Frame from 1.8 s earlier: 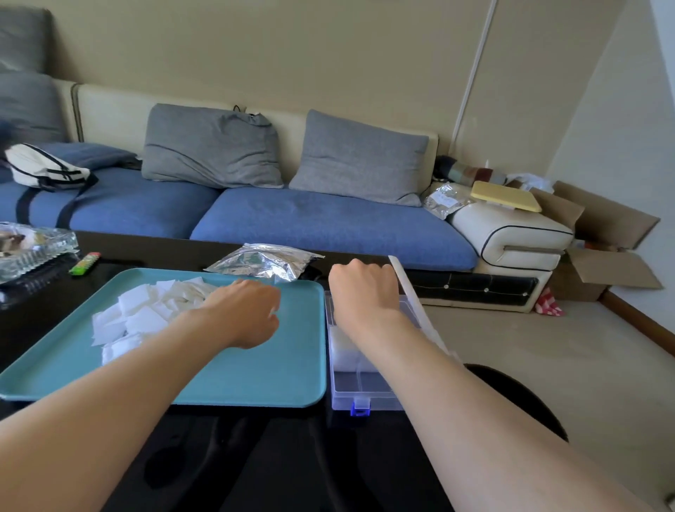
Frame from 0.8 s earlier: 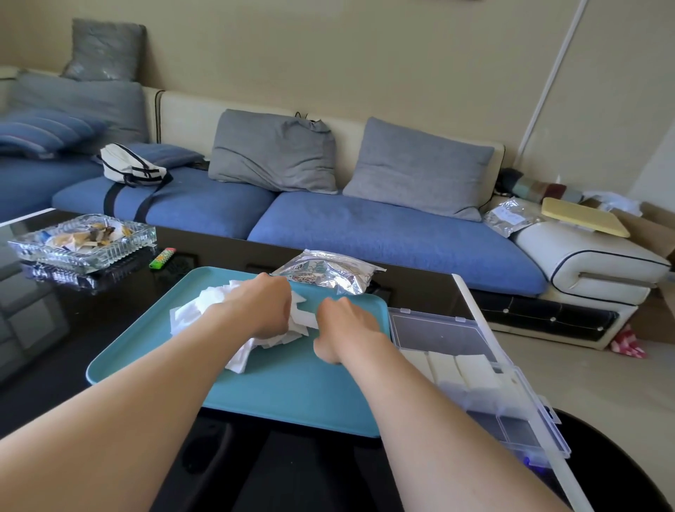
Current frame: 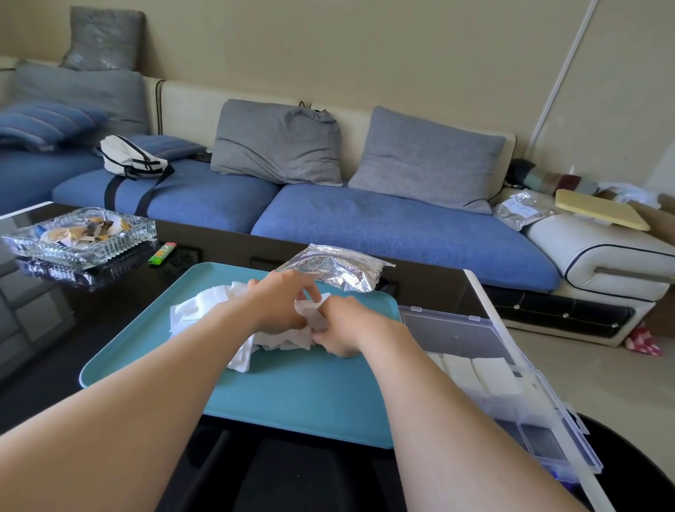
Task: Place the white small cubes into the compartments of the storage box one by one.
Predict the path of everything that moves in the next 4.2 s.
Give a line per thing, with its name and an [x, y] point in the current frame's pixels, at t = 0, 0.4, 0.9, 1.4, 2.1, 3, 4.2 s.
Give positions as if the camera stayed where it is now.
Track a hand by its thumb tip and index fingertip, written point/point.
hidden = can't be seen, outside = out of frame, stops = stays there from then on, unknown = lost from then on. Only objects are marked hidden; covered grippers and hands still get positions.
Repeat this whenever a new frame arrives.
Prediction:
small stack of white pads: [311, 311] [347, 336] [367, 330] [386, 296] [366, 294] [370, 295] [330, 287]
white square pad: hidden hidden hidden [345, 311] [329, 363] [329, 363] [317, 349]
left hand: [307, 317]/[317, 300] [331, 335]/[333, 325] [360, 310]/[358, 315] [342, 273]/[340, 288] [353, 274]/[350, 286] [357, 282]/[360, 288] [317, 275]/[324, 278]
right hand: [318, 330]/[315, 325] [359, 354]/[370, 356] [400, 330]/[390, 328] [400, 302]/[379, 312] [384, 295]/[377, 302] [379, 296]/[376, 290] [332, 345]/[333, 357]

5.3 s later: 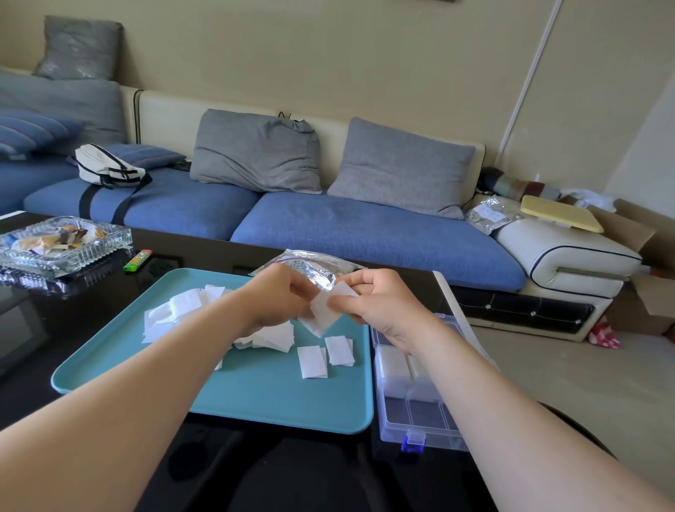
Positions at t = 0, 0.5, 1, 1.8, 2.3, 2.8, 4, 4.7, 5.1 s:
small stack of white pads: [314, 320] [320, 299] [335, 297] [303, 304] [303, 300] [311, 302] [335, 294] [325, 301] [341, 311]
left hand: [312, 316]/[323, 303] [330, 296]/[341, 294] [327, 295]/[333, 292] [293, 302]/[301, 297] [294, 297]/[296, 288] [303, 302]/[306, 295] [324, 301]/[332, 297] [315, 301]/[329, 300] [333, 320]/[359, 328]
right hand: [330, 301]/[334, 285] [337, 287]/[338, 281] [310, 329]/[332, 298] [330, 350]/[329, 342] [312, 375]/[322, 359] [306, 372]/[305, 359] [315, 319]/[326, 273] [345, 295]/[336, 280] [344, 295]/[343, 287]

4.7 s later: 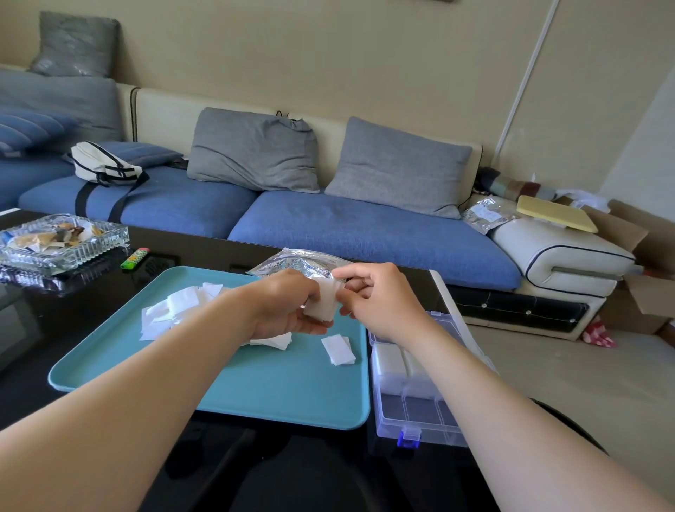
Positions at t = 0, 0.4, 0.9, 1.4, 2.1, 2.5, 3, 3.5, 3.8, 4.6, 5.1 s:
small stack of white pads: [323, 299] [338, 308] [413, 321] [471, 357] [468, 368] [460, 369] hidden hidden hidden hidden hidden
small stack of white pads: [339, 349] [339, 349] [339, 349] [339, 349] [339, 349] [339, 349] [339, 349] [343, 348] [335, 318] [299, 301] [263, 293]
left hand: [312, 299]/[326, 298] [331, 318]/[357, 325] [392, 338]/[388, 325] [445, 386]/[464, 356] [444, 388]/[460, 367] [443, 390]/[460, 369] [343, 324]/[369, 328] [346, 365]/[326, 346] [328, 332]/[327, 326] [296, 275]/[298, 287] [260, 269]/[266, 281]
right hand: [342, 293]/[334, 278] [342, 293]/[341, 285] [418, 308]/[407, 309] [481, 348]/[470, 346] [477, 355]/[474, 356] [479, 366]/[467, 360] [445, 330]/[443, 331] [355, 334]/[363, 328] [351, 318]/[347, 303] [292, 305]/[317, 296] [278, 335]/[273, 321]

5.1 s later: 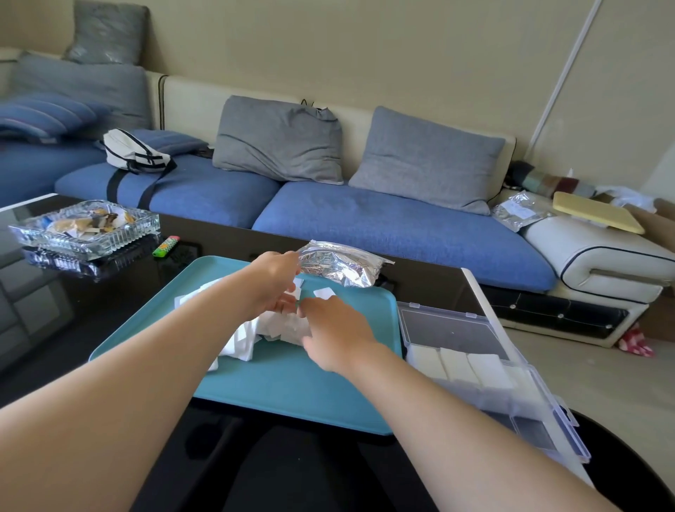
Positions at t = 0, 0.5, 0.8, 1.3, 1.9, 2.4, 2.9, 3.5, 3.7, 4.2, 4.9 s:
small stack of white pads: [296, 287] [318, 291] [334, 294] [352, 303] [340, 295] [297, 268] [309, 281] [323, 298] [350, 298] [406, 309] [444, 323]
white square pads: [293, 328] [332, 291] [340, 279] [374, 262] hidden hidden hidden hidden hidden hidden hidden
white square pad: hidden [311, 335] [311, 335] [311, 335] [311, 335] [311, 335] [301, 336] [331, 291] hidden hidden hidden
left hand: [294, 262]/[299, 275] [308, 245]/[317, 273] [342, 250]/[364, 290] [354, 291]/[368, 304] [349, 283]/[360, 290] [307, 285]/[308, 291] [287, 278]/[298, 288] [323, 278]/[336, 288] [359, 276]/[379, 294] [393, 319]/[404, 319] [425, 334]/[433, 342]
right hand: [310, 331]/[305, 316] [353, 291]/[356, 307] [355, 272]/[346, 278] [388, 259]/[380, 262] [333, 290]/[354, 269] [322, 328]/[329, 308] [319, 336]/[312, 328] [356, 275]/[338, 277] [361, 277]/[352, 275] [374, 329]/[392, 309] [410, 356]/[408, 312]

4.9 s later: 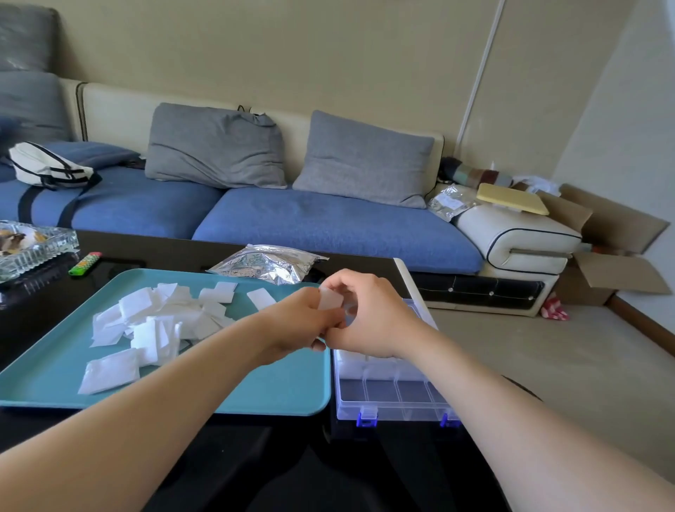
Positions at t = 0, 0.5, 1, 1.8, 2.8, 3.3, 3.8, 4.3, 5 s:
small stack of white pads: [330, 301] [364, 309] [426, 338] [416, 347] [403, 343] [430, 335] [428, 349] [409, 342] hidden
left hand: [340, 317]/[346, 324] [373, 329]/[358, 314] [378, 364]/[404, 335] [370, 371]/[409, 346] [379, 366]/[398, 345] [390, 365]/[397, 344] [403, 377]/[420, 349] [404, 377]/[416, 355] [247, 320]/[252, 311]
right hand: [323, 339]/[320, 299] [371, 294]/[367, 292] [431, 324]/[417, 334] [437, 341]/[430, 332] [403, 336]/[408, 324] [436, 314]/[439, 311] [423, 351]/[433, 329] [421, 333]/[415, 329] [320, 319]/[316, 318]

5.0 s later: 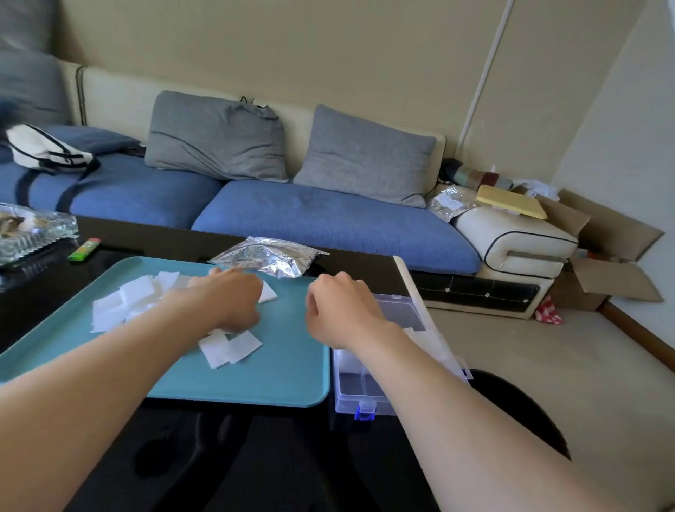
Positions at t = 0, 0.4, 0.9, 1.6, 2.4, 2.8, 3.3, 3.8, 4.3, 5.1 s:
white square pad: [215, 349] [215, 349] [225, 344] [269, 281] [284, 268] [284, 273] [268, 277] [249, 258] [228, 245] [249, 276]
white square pad: [242, 346] [243, 353] [245, 361] [302, 292] [288, 271] [288, 275] hidden hidden hidden hidden
white square pad: [266, 292] [266, 292] [266, 292] [266, 292] [266, 292] [266, 292] [266, 292] [266, 292] [266, 292] [272, 317]
left hand: [247, 311]/[252, 302] [220, 330]/[234, 315] [207, 340]/[220, 334] [263, 274]/[257, 280] [271, 264]/[288, 267] [269, 262]/[286, 266] [276, 267]/[277, 271] [250, 268]/[259, 273] [228, 252]/[241, 254] [252, 244]/[268, 279]
right hand: [321, 312]/[316, 312] [218, 338]/[233, 325] [228, 340]/[236, 344] [309, 286]/[295, 281] [291, 263]/[293, 263] [288, 266]/[295, 263] [255, 300]/[265, 247] [254, 286]/[271, 277] [260, 316]/[265, 301] [281, 323]/[281, 319]

